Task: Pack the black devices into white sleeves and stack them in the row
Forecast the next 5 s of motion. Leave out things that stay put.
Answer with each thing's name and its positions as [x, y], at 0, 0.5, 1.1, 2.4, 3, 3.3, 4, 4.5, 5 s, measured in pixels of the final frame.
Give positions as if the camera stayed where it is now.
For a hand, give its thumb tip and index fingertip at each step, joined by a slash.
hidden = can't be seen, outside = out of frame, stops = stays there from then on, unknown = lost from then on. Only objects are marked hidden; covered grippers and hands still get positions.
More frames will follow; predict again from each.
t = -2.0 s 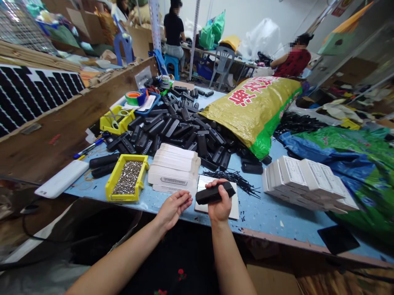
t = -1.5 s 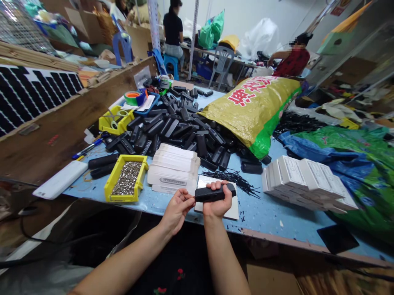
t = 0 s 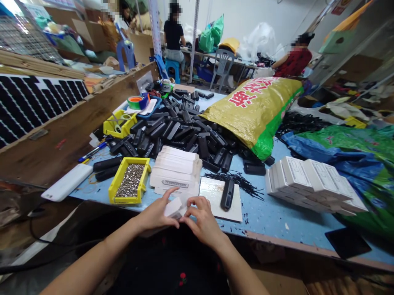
black oblong device: [254, 170] [254, 170] [254, 170] [254, 170] [254, 170] [254, 170] [253, 168] [219, 192] [215, 195]
white cardboard sleeve: [173, 209] [172, 221] [176, 195] [183, 195] [183, 200] [185, 201] hidden hidden hidden
left hand: [178, 224]/[179, 190] [191, 214]/[183, 178] [166, 183]/[167, 176] [187, 205]/[187, 189] [188, 205]/[181, 177] [190, 193]/[179, 176] [135, 180]/[134, 187] [189, 197]/[186, 195] [196, 202]/[187, 199]
right hand: [183, 218]/[186, 218] [190, 207]/[184, 196] [228, 200]/[225, 193] [192, 192]/[191, 186] [188, 191]/[182, 185] [177, 215]/[191, 185] [259, 171]/[251, 165] [229, 189]/[227, 182] [227, 186]/[223, 187]

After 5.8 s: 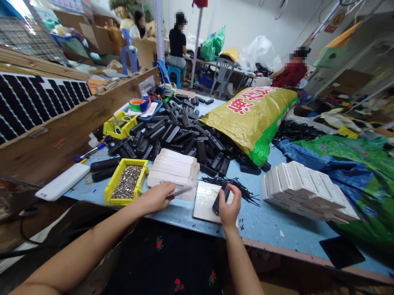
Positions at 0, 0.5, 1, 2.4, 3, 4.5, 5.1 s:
black oblong device: [222, 199] [221, 198] [221, 198] [190, 202] hidden hidden hidden
white cardboard sleeve: [174, 189] [172, 209] [172, 224] [197, 205] [183, 197] hidden hidden
left hand: [173, 195]/[178, 194] [171, 225]/[175, 194] [190, 221]/[184, 183] [185, 214]/[183, 192] [184, 208]/[182, 181] [134, 182]/[135, 182] [131, 180]/[132, 180]
right hand: [220, 191]/[225, 184] [182, 217]/[183, 217] [190, 212]/[183, 200] [203, 199]/[203, 186] [208, 187]/[208, 182] [337, 170]/[338, 166] [241, 177]/[248, 169]

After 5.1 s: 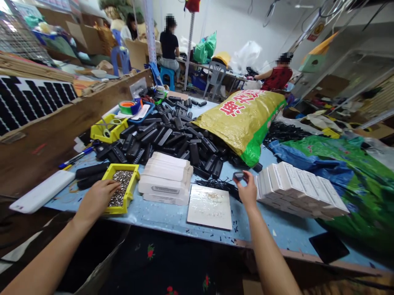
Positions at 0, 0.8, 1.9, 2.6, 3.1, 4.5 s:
black oblong device: [240, 176] [205, 202] [206, 205] [221, 204] [217, 204] [217, 204]
white cardboard sleeve: [164, 190] [164, 190] [164, 190] [164, 190] [165, 189] [160, 229]
left hand: [120, 186]/[121, 186] [184, 204]/[184, 203] [189, 213]/[180, 212] [162, 197]/[168, 188] [158, 192]/[163, 189] [178, 226]/[174, 190]
right hand: [234, 179]/[240, 172] [213, 190]/[211, 190] [216, 195]/[215, 197] [226, 191]/[233, 193] [233, 199]/[238, 198] [181, 218]/[176, 202]

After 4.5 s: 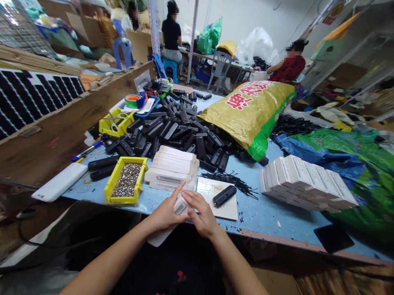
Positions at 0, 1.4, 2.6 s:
white cardboard sleeve: [171, 217] [173, 200] [183, 195]
left hand: [187, 215]/[182, 182] [181, 207]/[173, 187] [187, 202]/[182, 176]
right hand: [190, 208]/[184, 193] [226, 173]/[225, 174] [187, 188]/[183, 183]

